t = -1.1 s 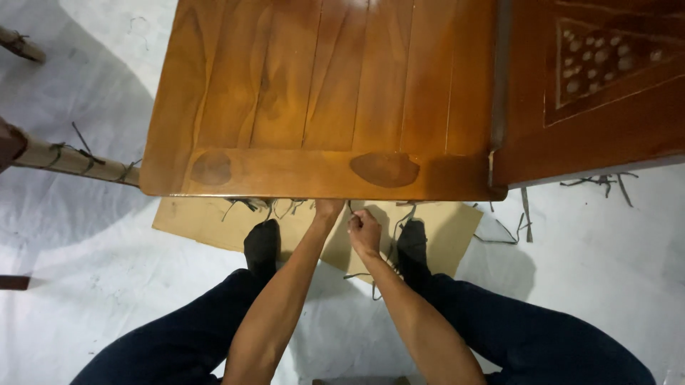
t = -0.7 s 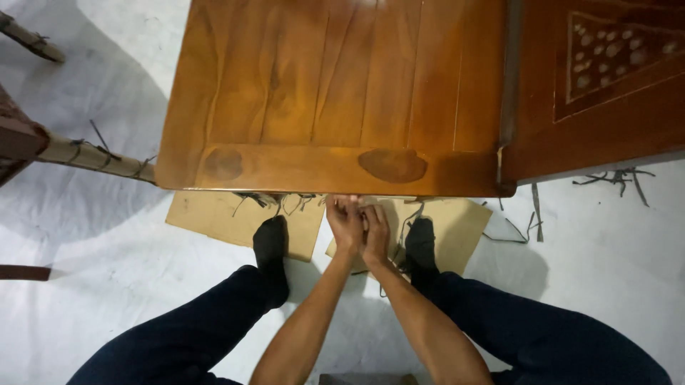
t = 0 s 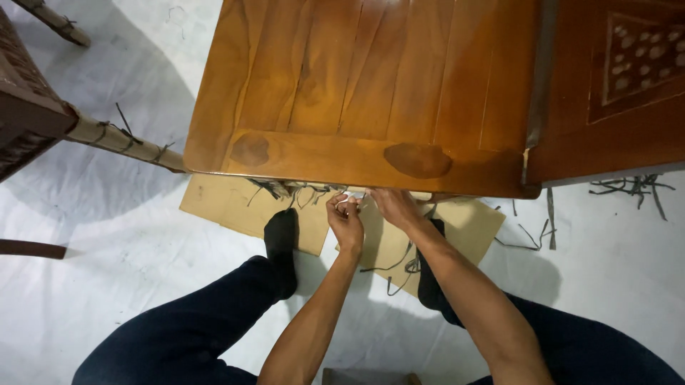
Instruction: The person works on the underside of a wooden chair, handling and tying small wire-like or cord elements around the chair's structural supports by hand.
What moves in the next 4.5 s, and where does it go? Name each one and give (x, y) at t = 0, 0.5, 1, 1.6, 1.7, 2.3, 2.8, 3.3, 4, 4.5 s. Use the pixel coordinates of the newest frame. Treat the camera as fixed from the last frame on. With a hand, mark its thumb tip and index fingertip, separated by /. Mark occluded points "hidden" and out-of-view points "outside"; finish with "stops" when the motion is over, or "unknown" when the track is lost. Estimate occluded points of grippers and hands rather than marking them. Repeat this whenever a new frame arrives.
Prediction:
short dark tying cord: (354, 199) (362, 196) (364, 196) (360, 196) (360, 197) (366, 201) (365, 199) (363, 202) (379, 196) (378, 196)
left hand: (352, 196)/(346, 195) (361, 199)/(363, 194) (359, 197)/(362, 195) (367, 196)/(367, 200) (365, 195)/(368, 201) (363, 197)/(366, 204) (360, 206)/(364, 204) (358, 210)/(355, 212) (367, 189)/(363, 194) (364, 193)/(363, 198)
right hand: (374, 194)/(371, 186) (376, 190)/(372, 181) (397, 195)/(390, 184) (383, 189)/(368, 177) (383, 189)/(367, 177) (375, 200)/(375, 194) (386, 186)/(387, 187) (387, 197)/(384, 194) (379, 197)/(382, 191) (386, 198)/(385, 184)

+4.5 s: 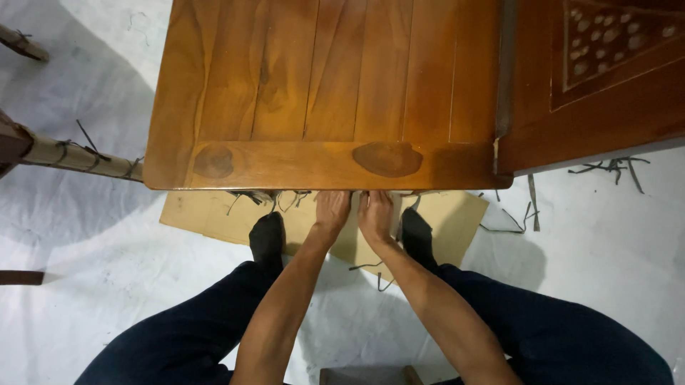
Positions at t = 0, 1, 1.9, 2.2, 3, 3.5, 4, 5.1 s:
long dark tying cord: (375, 264) (375, 264) (375, 264) (375, 264) (375, 264) (375, 264) (390, 279) (398, 273)
left hand: (345, 193)/(346, 198) (346, 191)/(345, 196) (351, 192)/(343, 196) (353, 189)/(347, 192) (351, 192)/(345, 198) (351, 216)/(353, 203) (352, 276)/(350, 262) (365, 225)/(362, 218)
right hand: (367, 196)/(365, 182) (362, 193)/(359, 193) (359, 192)/(357, 191) (358, 191)/(357, 189) (360, 198)/(360, 197) (382, 230)/(382, 231) (386, 255)/(388, 247) (386, 247)/(381, 249)

